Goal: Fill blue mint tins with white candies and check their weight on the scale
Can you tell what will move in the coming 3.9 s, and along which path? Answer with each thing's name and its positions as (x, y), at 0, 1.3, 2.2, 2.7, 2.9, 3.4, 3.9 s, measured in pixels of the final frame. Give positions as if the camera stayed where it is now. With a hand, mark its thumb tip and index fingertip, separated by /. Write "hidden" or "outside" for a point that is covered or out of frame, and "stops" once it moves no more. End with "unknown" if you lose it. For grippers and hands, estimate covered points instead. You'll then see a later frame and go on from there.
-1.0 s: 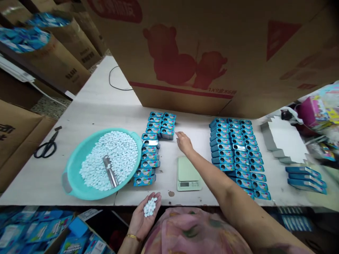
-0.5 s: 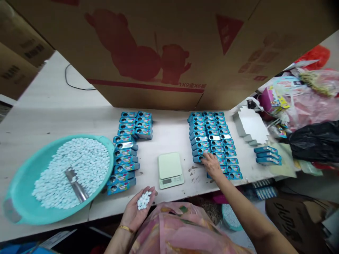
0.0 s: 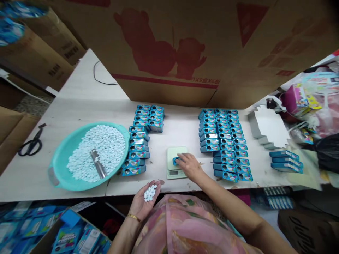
handful of white candies: (150, 193) (160, 183) (156, 181) (152, 200) (153, 198) (152, 192) (149, 193)
left hand: (150, 185)/(153, 181) (161, 174)/(164, 171) (157, 174)/(161, 169) (154, 189)/(160, 184) (154, 187)/(159, 182) (153, 183)/(158, 177) (150, 187)/(153, 179)
right hand: (180, 164)/(177, 161) (165, 181)/(161, 176) (177, 161)/(173, 160) unknown

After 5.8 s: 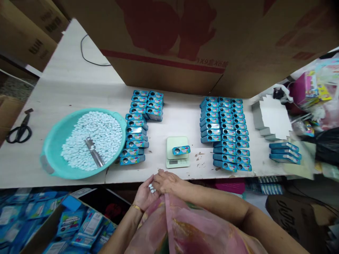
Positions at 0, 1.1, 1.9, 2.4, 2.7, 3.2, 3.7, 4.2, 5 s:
blue mint tin: (181, 150) (181, 150) (181, 150) (181, 150) (181, 150) (181, 150) (178, 148) (151, 120) (151, 120)
handful of white candies: (152, 188) (161, 168) (152, 189) (148, 187) (152, 185) (151, 186) (134, 190) (127, 190) (156, 173)
left hand: (156, 175)/(161, 173) (163, 160)/(169, 157) (156, 178)/(161, 175) (151, 176)/(156, 169) (155, 175)/(161, 167) (153, 176)/(159, 168) (136, 181)/(141, 173) (128, 180)/(134, 172) (156, 171)/(158, 165)

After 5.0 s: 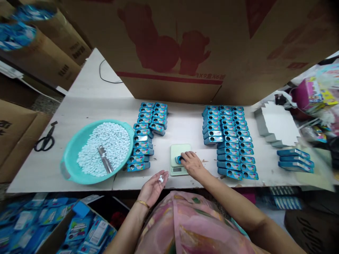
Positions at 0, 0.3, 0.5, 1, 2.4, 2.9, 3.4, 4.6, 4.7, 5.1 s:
handful of white candies: hidden hidden hidden hidden hidden (87, 154) (104, 160) (153, 176) (151, 174) (147, 179)
left hand: (161, 177)/(163, 171) (155, 180)/(161, 174) (152, 184)/(160, 178) (156, 186)/(161, 184) (117, 144)/(111, 139) (86, 150)/(84, 147) (99, 155)/(96, 152) (149, 166)/(152, 166) (148, 167)/(150, 167) (144, 173)/(147, 170)
right hand: (183, 163)/(182, 162) (161, 190)/(159, 186) (156, 194)/(155, 194) (159, 193)/(157, 192) (183, 168)/(176, 165) unknown

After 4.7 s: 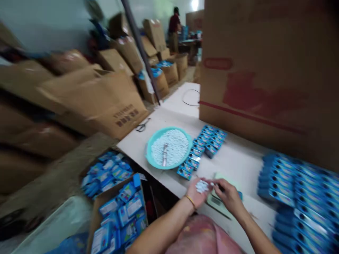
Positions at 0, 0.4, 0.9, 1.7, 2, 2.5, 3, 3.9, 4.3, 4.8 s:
blue mint tin: (237, 195) (237, 195) (237, 195) (237, 195) (233, 193) (225, 191) (230, 189) (231, 191) (231, 191) (209, 159)
handful of white candies: (202, 186) (195, 189) (198, 191) (196, 193) (195, 193) (207, 189) (203, 188) (193, 193) (191, 192) (186, 189)
left hand: (201, 179)/(203, 180) (194, 182)/(197, 181) (197, 184)/(200, 183) (196, 187)/(199, 185) (195, 187)/(198, 185) (207, 183)/(210, 183) (204, 182)/(206, 182) (194, 187)/(196, 185) (191, 186)/(194, 184) (188, 184)/(190, 183)
right hand: (216, 187)/(212, 185) (234, 192)/(230, 191) (229, 194)/(225, 191) (245, 202)/(245, 190) (237, 200)/(236, 186) (233, 201)/(227, 188) (234, 195)/(232, 185) (259, 203)/(258, 196) (237, 200)/(240, 183) (214, 163)/(213, 156)

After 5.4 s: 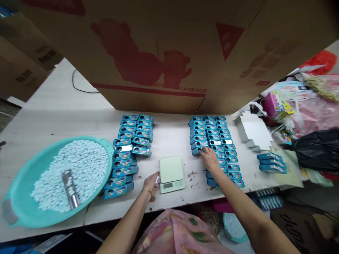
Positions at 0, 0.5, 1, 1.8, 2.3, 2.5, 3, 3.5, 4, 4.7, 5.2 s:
blue mint tin: (200, 150) (189, 170) stops
handful of white candies: (157, 181) (165, 189) (161, 213) (159, 195) (171, 199) (173, 192) (173, 183) (166, 202) (165, 216) (176, 184) (160, 195)
left hand: (161, 174)/(161, 174) (165, 182)/(167, 180) (165, 201)/(168, 197) (159, 187)/(162, 184) (171, 187)/(174, 183) (173, 183)/(175, 180) (170, 177)/(173, 174) (165, 195)/(167, 188) (167, 205)/(169, 201) (175, 177)/(178, 174) (160, 188)/(163, 182)
right hand: (202, 155)/(199, 152) (191, 174)/(187, 174) (170, 215)/(165, 208) (194, 176)/(193, 162) (177, 197)/(170, 193) (180, 189)/(176, 189) (183, 173)/(179, 172) (190, 189)/(184, 185) (173, 213)/(169, 212) (185, 174)/(182, 175) (195, 170)/(190, 168)

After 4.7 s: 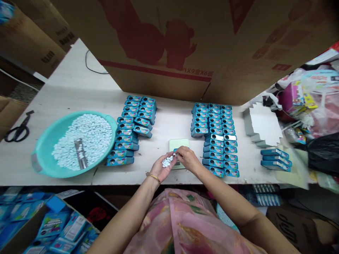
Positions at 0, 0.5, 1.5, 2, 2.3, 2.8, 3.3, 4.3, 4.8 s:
blue mint tin: (181, 152) (181, 152) (180, 152) (142, 137) stops
blue mint tin: (200, 131) (200, 131) (200, 131) (200, 131) (198, 132) (178, 151) stops
handful of white candies: (168, 162) (152, 168) (145, 179) (130, 182) (139, 179) (154, 174) (149, 186) (162, 162) (158, 165)
left hand: (168, 155)/(171, 153) (153, 163)/(156, 158) (145, 174)/(150, 166) (130, 176)/(135, 168) (139, 174)/(144, 167) (153, 168)/(158, 162) (151, 177)/(155, 170) (163, 155)/(168, 153) (159, 157)/(164, 154)
right hand: (178, 154)/(175, 154) (188, 151)/(184, 149) (183, 155)/(180, 147) (165, 136)/(162, 131) (200, 134)/(198, 133) (175, 158)/(170, 156) (155, 182)/(151, 179) (177, 151)/(173, 150) (174, 160)/(171, 156)

